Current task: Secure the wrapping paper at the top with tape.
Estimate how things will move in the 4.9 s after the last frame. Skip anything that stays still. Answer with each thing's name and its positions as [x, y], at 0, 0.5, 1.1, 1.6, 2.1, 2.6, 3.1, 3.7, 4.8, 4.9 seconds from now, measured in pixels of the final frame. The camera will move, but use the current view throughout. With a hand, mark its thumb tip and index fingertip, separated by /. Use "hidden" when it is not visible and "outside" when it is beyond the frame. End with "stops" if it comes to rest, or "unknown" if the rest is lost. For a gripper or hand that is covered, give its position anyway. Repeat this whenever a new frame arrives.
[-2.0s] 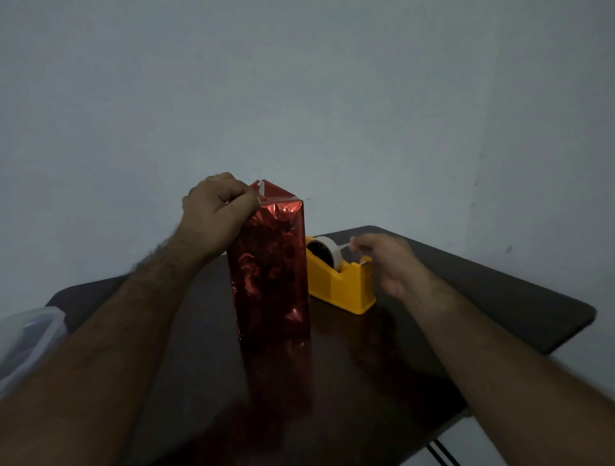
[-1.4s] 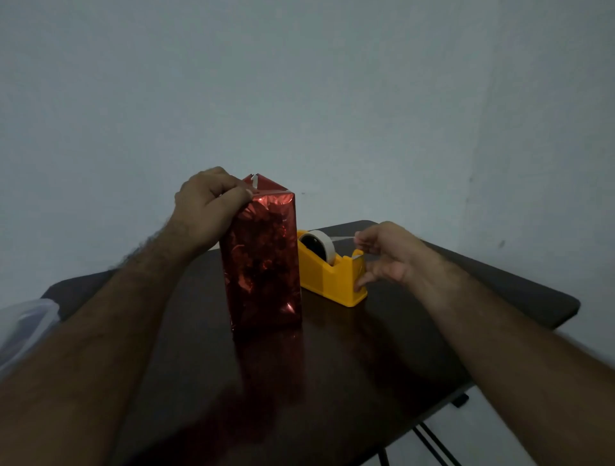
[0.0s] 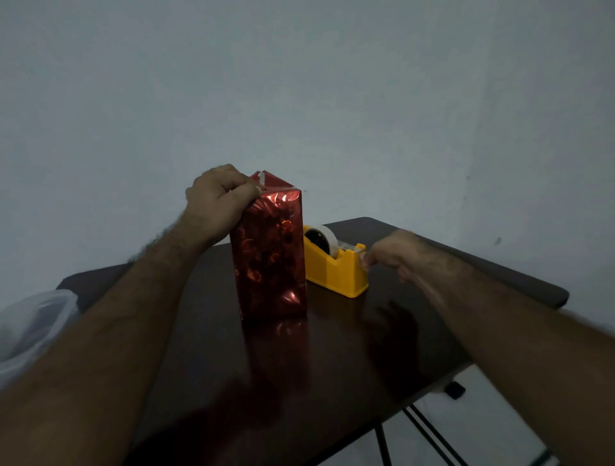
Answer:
strip of clear tape: [362, 257] [354, 225] [280, 162] [276, 179] [270, 186] [273, 188] [271, 188] hidden hidden hidden
left hand: [256, 184]/[264, 189] [257, 183]/[263, 188] [256, 186]/[264, 183] [255, 185]/[265, 180] [254, 185]/[265, 181] [255, 184]/[264, 182] [254, 184]/[264, 179] [255, 184]/[264, 181] [251, 180]/[262, 169] [241, 177]/[250, 159]
right hand: [363, 265]/[377, 255] [355, 227]/[362, 223] [287, 164]/[285, 167] [293, 186]/[282, 187] [275, 188]/[280, 187] [274, 189]/[296, 183] [289, 165]/[279, 164] [274, 173]/[281, 191] [250, 217]/[271, 193] [258, 213]/[270, 188]

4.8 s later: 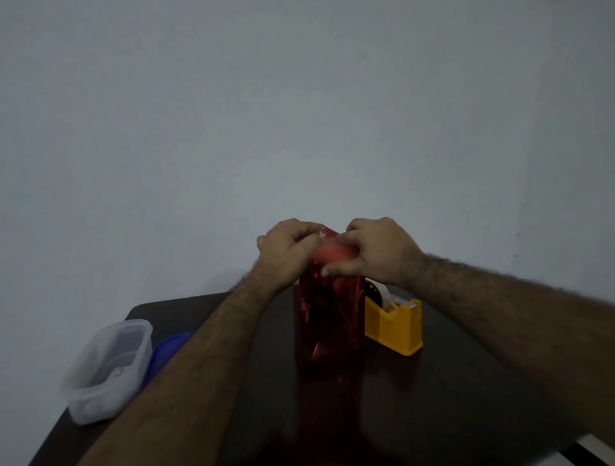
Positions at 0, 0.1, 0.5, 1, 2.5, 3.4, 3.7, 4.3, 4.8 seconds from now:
red foil-wrapped box: [330, 303] [331, 302] [330, 302] [335, 308] [341, 304] stops
left hand: [322, 236]/[332, 226] [313, 232]/[320, 216] [303, 240]/[317, 234] [306, 230]/[319, 226] [322, 247]/[327, 245] stops
right hand: [322, 269]/[333, 246] [330, 266]/[333, 242] [336, 258]/[332, 228] [344, 266]/[327, 240] [405, 301]/[410, 303] [407, 296]/[404, 298] [415, 302]/[415, 299] [417, 315]/[415, 310] [417, 334]/[420, 327]

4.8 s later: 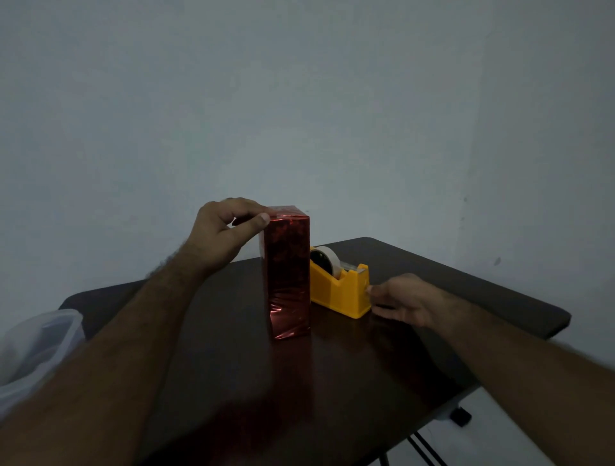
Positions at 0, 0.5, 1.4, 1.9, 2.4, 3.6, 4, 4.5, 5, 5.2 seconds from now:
strip of clear tape: [367, 289] [311, 208] [279, 211] [285, 213] [288, 214] hidden hidden hidden hidden hidden
left hand: [262, 216]/[268, 214] [264, 217]/[269, 217] [262, 216]/[270, 209] [263, 216]/[271, 213] [264, 217]/[270, 215] [226, 230]/[232, 192] [242, 219]/[244, 205] [247, 191]/[251, 176] [245, 202]/[249, 190] [248, 203]/[257, 207]
right hand: [365, 296]/[369, 290] [321, 203]/[322, 207] [286, 214]/[282, 215] [287, 216]/[292, 209] [285, 214]/[312, 197] [298, 202]/[281, 208] [291, 204]/[276, 200] [251, 199]/[260, 193] [267, 192]/[266, 192] [266, 191]/[263, 191]

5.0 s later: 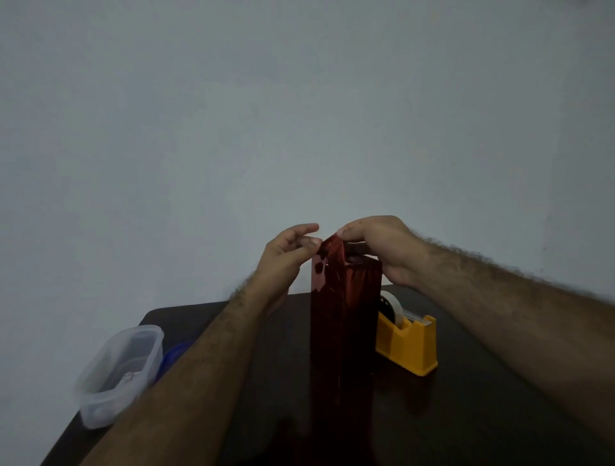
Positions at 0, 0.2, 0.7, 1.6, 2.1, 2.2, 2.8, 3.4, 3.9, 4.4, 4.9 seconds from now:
left hand: [316, 244]/[320, 233] [319, 246]/[326, 249] [318, 246]/[321, 245] [321, 246]/[327, 245] [324, 241]/[325, 250] [324, 240]/[324, 254] [320, 237]/[324, 253] [320, 239]/[322, 260] [323, 248]/[322, 241] [343, 250]/[337, 258] [344, 253]/[340, 257]
right hand: [339, 236]/[337, 236] [337, 236]/[335, 236] [332, 243]/[345, 234] [334, 235]/[346, 241] [341, 230]/[346, 242] [341, 229]/[347, 243] [334, 238]/[344, 242] [334, 234]/[345, 243] [353, 257]/[353, 252] [349, 258]/[362, 259] [356, 262]/[356, 255]

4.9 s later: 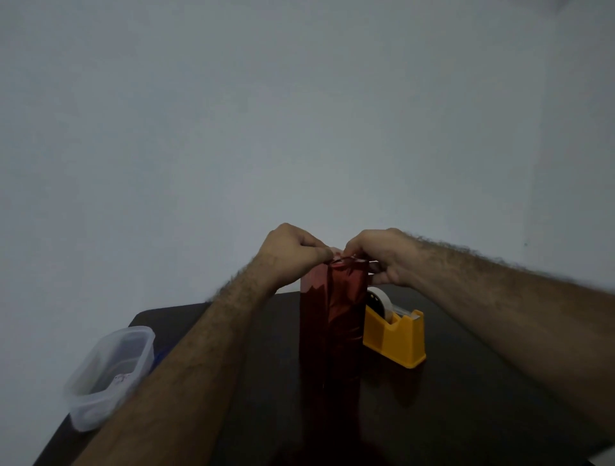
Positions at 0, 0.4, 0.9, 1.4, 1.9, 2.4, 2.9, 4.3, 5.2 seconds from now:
left hand: [335, 250]/[332, 254] [325, 245]/[332, 251] [324, 253]/[330, 248] stops
right hand: [347, 258]/[347, 252] [345, 259]/[345, 253] [343, 258]/[342, 253] [421, 303]/[423, 305] [412, 311]/[417, 313] [408, 316]/[408, 314] [414, 310]/[411, 309] [418, 327]/[417, 326] [407, 283]/[402, 284]

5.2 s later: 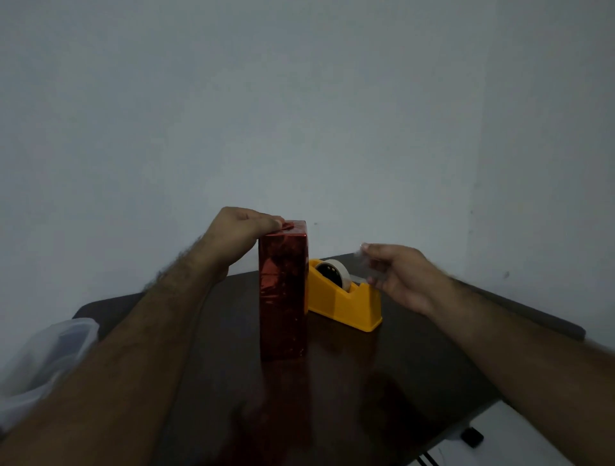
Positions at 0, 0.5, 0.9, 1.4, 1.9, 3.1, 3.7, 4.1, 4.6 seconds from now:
strip of clear tape: [360, 252] [311, 191] [292, 214] [293, 221] [290, 222] [290, 227] [290, 227] hidden hidden
right hand: [361, 250]/[357, 252] [314, 191]/[316, 191] [300, 217]/[297, 215] [302, 219]/[302, 213] [296, 222]/[298, 216] [291, 197]/[288, 197] [301, 225]/[303, 219] [291, 236]/[287, 227] [298, 213]/[294, 215]

